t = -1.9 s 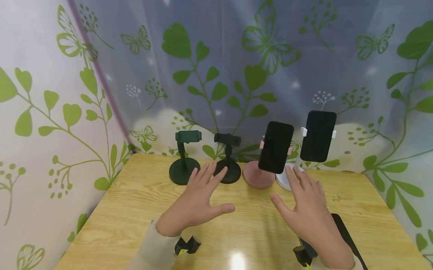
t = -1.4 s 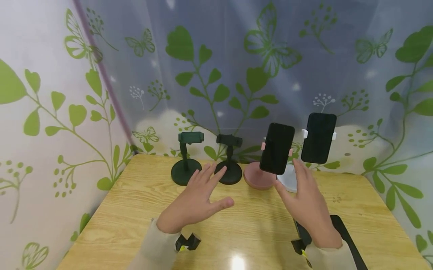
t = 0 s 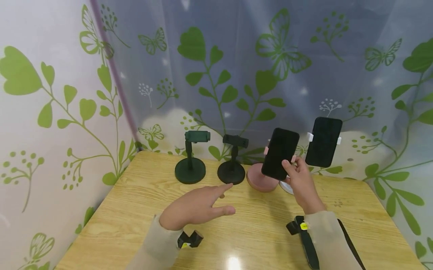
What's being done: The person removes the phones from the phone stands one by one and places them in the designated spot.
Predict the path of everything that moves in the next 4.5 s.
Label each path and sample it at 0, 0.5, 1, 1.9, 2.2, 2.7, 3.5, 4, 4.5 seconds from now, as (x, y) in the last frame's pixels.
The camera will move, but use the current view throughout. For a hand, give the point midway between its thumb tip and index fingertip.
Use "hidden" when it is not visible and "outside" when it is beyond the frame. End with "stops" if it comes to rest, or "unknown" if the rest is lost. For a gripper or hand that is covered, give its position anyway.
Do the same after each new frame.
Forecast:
black smartphone: (280, 154) (269, 164) (253, 178) (245, 195) stops
pink phone stand: (261, 175) (260, 180) (247, 197) (233, 213) stops
left hand: (234, 193) (233, 195) (230, 181) (228, 180) (229, 183) (231, 189) (230, 193) stops
right hand: (283, 159) (273, 171) (258, 185) (252, 201) stops

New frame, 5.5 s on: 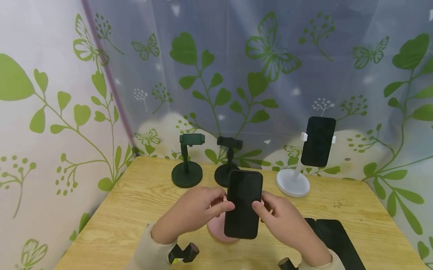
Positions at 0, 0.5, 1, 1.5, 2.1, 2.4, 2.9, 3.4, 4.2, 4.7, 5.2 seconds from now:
black smartphone: (244, 204) (246, 208) (246, 210) (249, 209) (250, 212) (250, 212) (251, 211) (253, 209) stops
pink phone stand: (223, 223) (224, 226) (224, 227) (227, 229) (227, 230) (227, 230) (227, 230) (229, 228) stops
left hand: (227, 204) (230, 206) (232, 206) (234, 208) (231, 208) (230, 207) (232, 207) (234, 205) stops
right hand: (255, 203) (256, 205) (258, 206) (260, 205) (263, 204) (265, 206) (266, 205) (267, 202) stops

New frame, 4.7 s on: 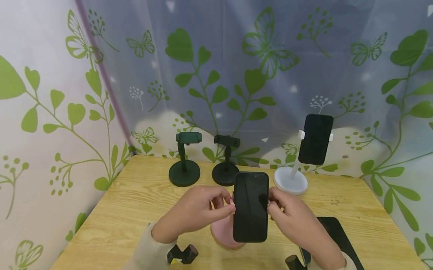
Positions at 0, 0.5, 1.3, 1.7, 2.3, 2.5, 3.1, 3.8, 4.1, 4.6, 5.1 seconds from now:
right hand: (265, 199) (266, 200) (266, 199) (265, 198) (264, 198) (264, 198) (264, 196) (267, 179) (264, 176) (247, 178) (241, 173)

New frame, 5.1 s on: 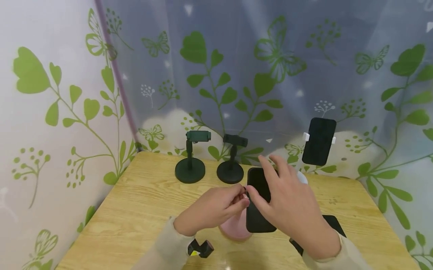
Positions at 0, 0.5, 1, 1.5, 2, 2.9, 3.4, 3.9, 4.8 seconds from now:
right hand: (253, 171) (245, 170) (245, 176) (247, 179) (248, 178) (247, 175) (249, 174) (254, 175) (256, 175)

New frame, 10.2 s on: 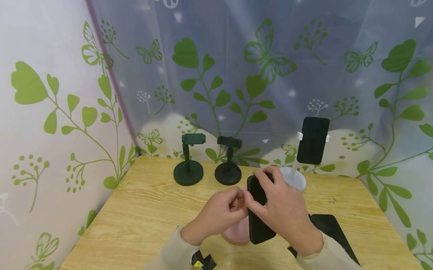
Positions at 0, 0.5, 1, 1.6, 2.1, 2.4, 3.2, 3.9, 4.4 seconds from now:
black smartphone: (261, 208) (261, 208) (264, 213) (305, 218) (290, 225) (287, 223) (276, 228) (277, 230) (279, 234)
pink phone stand: (239, 226) (240, 226) (241, 225) (244, 220) (244, 220) (244, 220) (243, 220) (242, 217) (244, 217)
left hand: (243, 203) (244, 202) (249, 201) stops
right hand: (248, 179) (246, 180) (253, 194) (299, 190) (279, 198) (274, 199) (260, 199) (261, 204) (265, 211)

